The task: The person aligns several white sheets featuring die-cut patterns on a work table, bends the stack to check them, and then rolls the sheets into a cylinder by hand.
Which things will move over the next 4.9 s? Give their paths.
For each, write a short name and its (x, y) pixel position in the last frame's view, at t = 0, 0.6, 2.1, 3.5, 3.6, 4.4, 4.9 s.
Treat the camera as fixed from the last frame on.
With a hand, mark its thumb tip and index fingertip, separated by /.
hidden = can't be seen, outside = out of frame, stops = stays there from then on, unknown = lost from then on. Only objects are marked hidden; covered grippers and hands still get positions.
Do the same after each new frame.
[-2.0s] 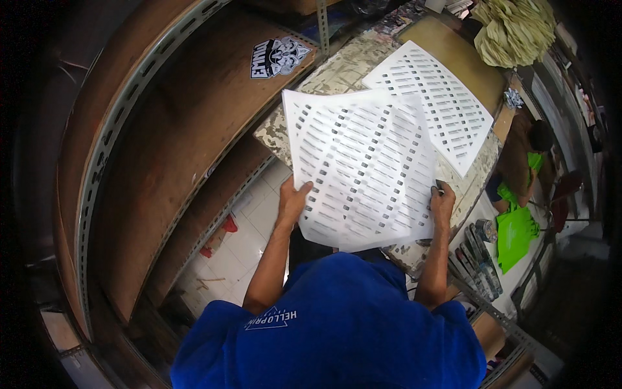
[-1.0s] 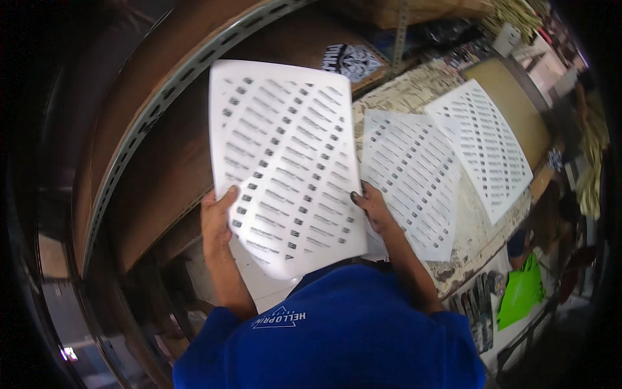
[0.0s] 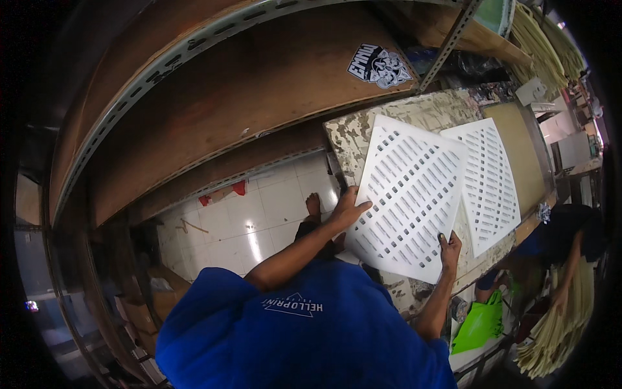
stack of white patterned sheets: (408, 197) (406, 199) (398, 199) (396, 198) (396, 197) (393, 182) (426, 126)
left hand: (370, 203)/(362, 190) (365, 231)/(365, 230) (353, 193)/(354, 185) (381, 210)/(378, 179) (382, 210)/(381, 181) (380, 179)/(377, 168) (414, 177)/(406, 123)
right hand: (440, 235)/(441, 226) (438, 235)/(440, 228) (429, 233)/(440, 223) (402, 204)/(412, 190) (401, 204)/(411, 189) (382, 198)/(415, 174) (401, 180)/(453, 163)

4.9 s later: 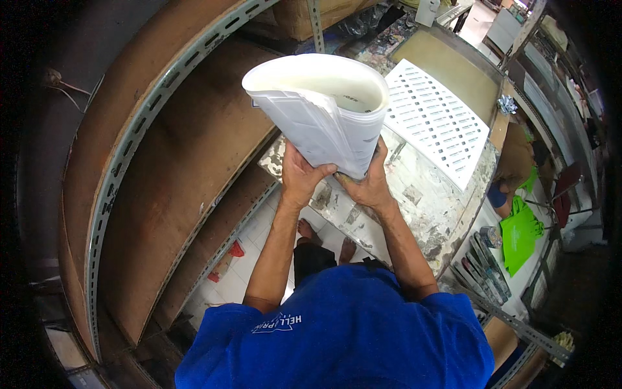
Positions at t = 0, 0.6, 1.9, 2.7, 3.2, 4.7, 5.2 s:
stack of white patterned sheets: (326, 117) (353, 119) (366, 139) (370, 147) (369, 145) (320, 129) (364, 174)
left hand: (339, 168)/(309, 126) (359, 205)/(341, 38) (391, 157)/(387, 41) (391, 139)/(381, 43) (391, 122)/(386, 43) (304, 64)/(306, 62) (311, 129)/(314, 132)
right hand: (335, 176)/(372, 130) (338, 198)/(366, 143) (333, 197)/(376, 159) (334, 200)/(382, 164) (333, 200)/(386, 169) (405, 172)/(406, 164) (436, 169)/(441, 158)

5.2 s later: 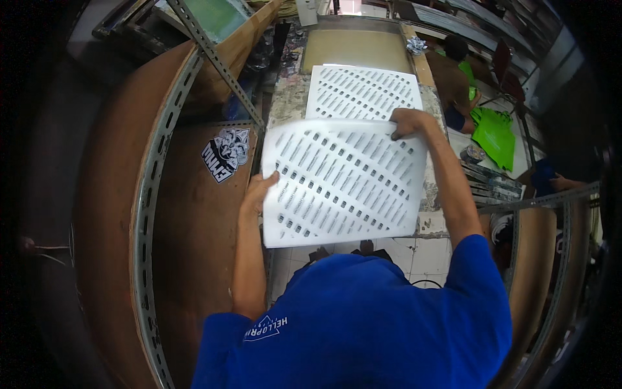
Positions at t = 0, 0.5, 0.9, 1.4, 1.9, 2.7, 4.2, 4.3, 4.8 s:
left hand: (277, 174)/(281, 174) (285, 182)/(287, 183) (283, 185)/(286, 185) (283, 184)/(284, 186) (283, 190)/(279, 188) (286, 193)/(286, 172) (336, 186)/(312, 169) (339, 182)/(318, 168) (339, 179)/(331, 177)
right hand: (394, 138)/(391, 127) (393, 146)/(396, 140) (399, 174)/(399, 173) (400, 200)/(402, 194) (400, 200)/(402, 194) (382, 202)/(389, 181) (351, 199)/(364, 164) (349, 197)/(361, 163) (333, 198)/(368, 161)

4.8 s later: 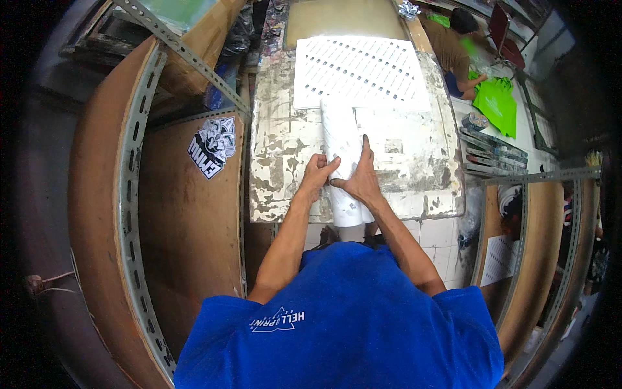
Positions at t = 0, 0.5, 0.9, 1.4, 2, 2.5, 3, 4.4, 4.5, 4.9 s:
stack of white patterned sheets: (343, 160) (332, 137) (340, 143) (361, 147) (362, 149) (357, 147) (364, 144) (355, 150) stops
left hand: (338, 160)/(330, 158) (345, 181)/(322, 132) (338, 185)/(305, 117) (401, 179)/(388, 95) (399, 180)/(393, 98) (393, 145)/(380, 82) (404, 155)/(394, 90) (393, 137)/(371, 82) (393, 139)/(369, 81) (394, 142)/(368, 82)

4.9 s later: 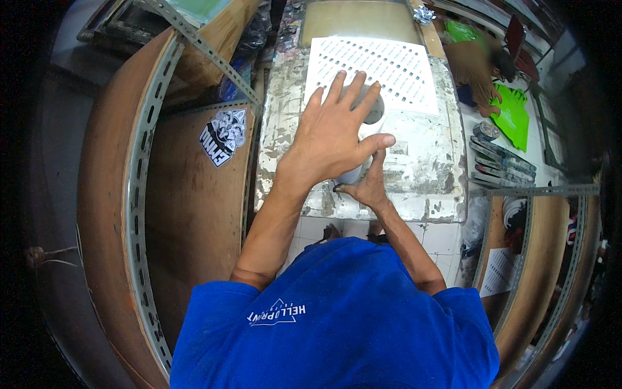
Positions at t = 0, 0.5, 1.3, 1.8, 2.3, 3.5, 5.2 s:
stack of white patterned sheets: (358, 144) (353, 135) (365, 134) (351, 154) (362, 178) (357, 184) (362, 112)
left hand: (393, 139)/(372, 81) (320, 124)/(311, 99) (312, 124)/(313, 115) (300, 131)/(311, 121) (330, 127)/(326, 105) (303, 211)/(295, 207) (290, 143)/(286, 137)
right hand: (335, 186)/(376, 139) (337, 191)/(380, 139) (393, 150)/(407, 135) (426, 152)/(423, 147) (421, 175)/(420, 169) (420, 176)/(422, 166) (439, 152)/(439, 147)

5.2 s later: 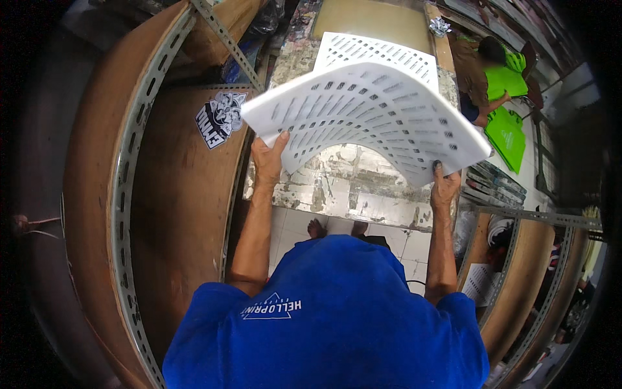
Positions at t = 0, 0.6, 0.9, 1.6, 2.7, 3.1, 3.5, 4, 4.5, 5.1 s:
stack of white patterned sheets: (364, 112) (364, 117) (358, 147) (353, 159) stops
left hand: (288, 133)/(285, 127) (293, 132)/(283, 123) (293, 131)/(289, 127) (297, 143)/(293, 141) stops
right hand: (435, 162)/(435, 157) (429, 162)/(431, 158) (429, 154)/(427, 151) (415, 194)/(420, 191) (404, 185)/(414, 190) (396, 181)/(404, 181) (416, 189)/(425, 193) (409, 204)/(419, 207) (413, 192)/(418, 185) (413, 187)/(418, 181)

